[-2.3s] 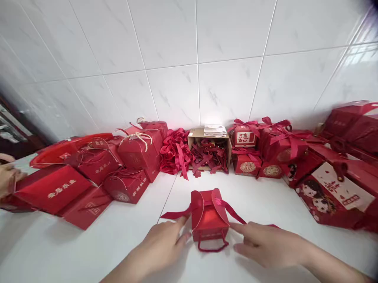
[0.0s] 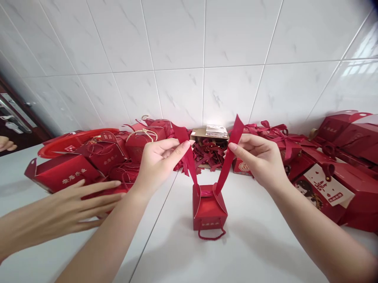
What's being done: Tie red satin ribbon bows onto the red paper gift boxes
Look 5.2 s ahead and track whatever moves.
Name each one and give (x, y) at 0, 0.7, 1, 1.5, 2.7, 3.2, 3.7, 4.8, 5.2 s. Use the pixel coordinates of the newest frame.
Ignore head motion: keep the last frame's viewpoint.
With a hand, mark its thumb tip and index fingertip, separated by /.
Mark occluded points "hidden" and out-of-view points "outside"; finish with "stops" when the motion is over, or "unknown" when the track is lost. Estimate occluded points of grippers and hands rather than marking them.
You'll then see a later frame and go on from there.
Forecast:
small red gift box with cord handles: (209, 209) (209, 209) (209, 209) (209, 209) (205, 207) (205, 210) (205, 213) stops
red satin ribbon: (223, 173) (221, 166) (211, 150) (205, 160) (205, 198) (204, 202) (212, 198) (204, 200) (198, 197)
left hand: (190, 145)/(188, 156) (207, 140)/(210, 152) (215, 153)/(215, 157) (201, 153)/(204, 153) (197, 196)/(189, 199) (197, 203)/(182, 203) (202, 205)/(199, 190) (193, 197)/(189, 202) (196, 200)/(185, 210)
right hand: (232, 145)/(231, 147) (222, 139)/(219, 138) (215, 153)/(211, 158) (224, 163)/(207, 160) (211, 198)/(221, 199) (218, 200)/(231, 206) (229, 190)/(230, 202) (206, 196)/(204, 206) (203, 199)/(200, 203)

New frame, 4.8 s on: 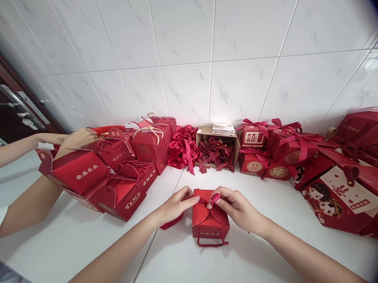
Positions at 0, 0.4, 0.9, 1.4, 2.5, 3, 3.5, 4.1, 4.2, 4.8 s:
small red gift box with cord handles: (210, 215) (212, 217) (209, 215) (209, 218) (211, 211) (212, 218) (209, 224) (209, 226) stops
red satin ribbon: (211, 200) (205, 198) (214, 190) (210, 193) (212, 190) (214, 196) (215, 209) (212, 214) stops
left hand: (199, 197)/(195, 201) (203, 201)/(192, 211) (223, 166)/(228, 170) (207, 198)/(208, 201) (202, 191)/(205, 185) (208, 199)/(211, 204) (208, 207)/(206, 210) (204, 208)/(209, 208) (204, 208)/(208, 205) (205, 208)/(207, 203)
right hand: (214, 197)/(211, 207) (210, 200)/(207, 204) (209, 198)/(212, 212) (212, 193)/(219, 196) (211, 193)/(210, 205) (221, 192)/(221, 201) (223, 211)/(225, 204) (218, 211)/(216, 205) (218, 211)/(214, 205) (220, 210)/(212, 208)

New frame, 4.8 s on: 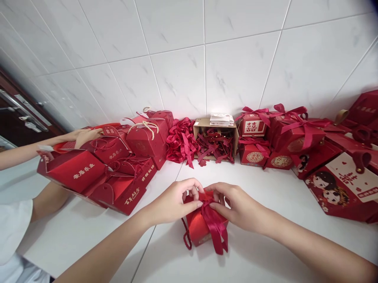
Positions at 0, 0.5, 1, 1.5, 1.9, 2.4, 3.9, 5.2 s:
small red gift box with cord handles: (206, 220) (205, 218) (201, 213) (201, 213) (199, 217) (199, 219) (203, 219) (201, 225)
red satin ribbon: (208, 208) (206, 207) (202, 206) (201, 206) (205, 212) (204, 214) (206, 207) (197, 218)
left hand: (200, 202)/(202, 197) (197, 199)/(198, 197) (192, 194)/(193, 197) (191, 199)/(197, 202) (196, 216)/(194, 215) (198, 212)/(191, 216) (206, 206)/(190, 212) (200, 200)/(188, 208)
right hand: (215, 204)/(207, 202) (217, 202)/(203, 204) (213, 214)/(195, 214) (214, 215)/(194, 214) (213, 223)/(196, 226) (206, 223)/(200, 217) (218, 191)/(217, 194) (205, 214)/(207, 218)

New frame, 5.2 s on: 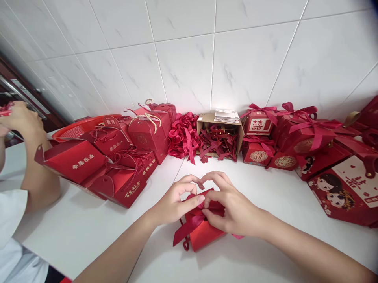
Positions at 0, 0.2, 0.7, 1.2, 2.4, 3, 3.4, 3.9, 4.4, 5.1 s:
small red gift box with cord handles: (203, 222) (202, 221) (200, 219) (201, 217) (199, 215) (198, 210) (198, 216) (195, 221) (241, 161) (264, 130)
red satin ribbon: (200, 215) (199, 214) (202, 207) (202, 206) (201, 203) (198, 199) (198, 205) (195, 211) (242, 147) (270, 112)
left hand: (203, 196)/(191, 204) (200, 196)/(190, 203) (200, 205)/(196, 203) (201, 201)/(197, 202) (201, 205)/(196, 201) (200, 197)/(196, 197) (200, 197)/(196, 194) (172, 171)/(180, 177) (179, 182)/(180, 180) (176, 186)/(179, 177)
right hand: (208, 211)/(210, 215) (207, 210)/(210, 214) (300, 144)/(353, 110) (214, 210)/(205, 206) (220, 199)/(219, 196) (206, 234)/(221, 247) (222, 188)/(224, 201) (201, 209)/(201, 214) (247, 144)/(250, 147) (269, 111)/(273, 113)

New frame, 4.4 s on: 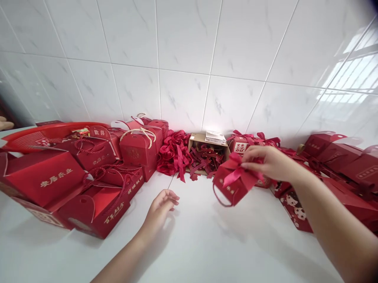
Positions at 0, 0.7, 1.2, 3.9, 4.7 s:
small red gift box with cord handles: (235, 180) (248, 153) stops
red satin ribbon: (239, 167) (252, 140) (248, 139) (251, 143) (251, 143)
flat red floral-print paper box: hidden hidden hidden (181, 163) (191, 181)
left hand: (175, 202)/(176, 200) (170, 206)/(174, 197) (171, 205)/(174, 196) (181, 166)/(178, 155) (186, 171)/(185, 172)
right hand: (241, 165)/(242, 168) (251, 139)/(254, 140) (240, 141)/(242, 140) (235, 177)/(228, 155) (210, 159)/(207, 161)

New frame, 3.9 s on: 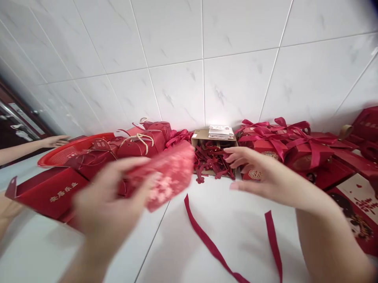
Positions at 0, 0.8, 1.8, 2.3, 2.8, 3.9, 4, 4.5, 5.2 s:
flat red floral-print paper box: (164, 175) (191, 187) (185, 194) (182, 192) (171, 209) (192, 188) (192, 185) (204, 179) (215, 181)
dark red strap handle with gold studs: hidden (215, 161) (209, 160) (206, 184) (204, 232) (212, 213) (207, 203) (210, 181) (210, 188)
left hand: (166, 178)/(160, 166) (183, 176)/(184, 177) (176, 167)/(174, 153) (199, 187)/(203, 185) (197, 209)/(211, 204) (185, 182)/(181, 152) (186, 175)/(184, 153) (194, 170)/(196, 168) (202, 181)/(208, 180)
right hand: (234, 188)/(226, 159) (214, 158)/(212, 160) (216, 152)/(220, 153) (214, 184)/(210, 172) (223, 210)/(221, 220) (224, 196)/(223, 196) (217, 186)/(216, 187) (219, 172)/(212, 171) (221, 175)/(232, 158)

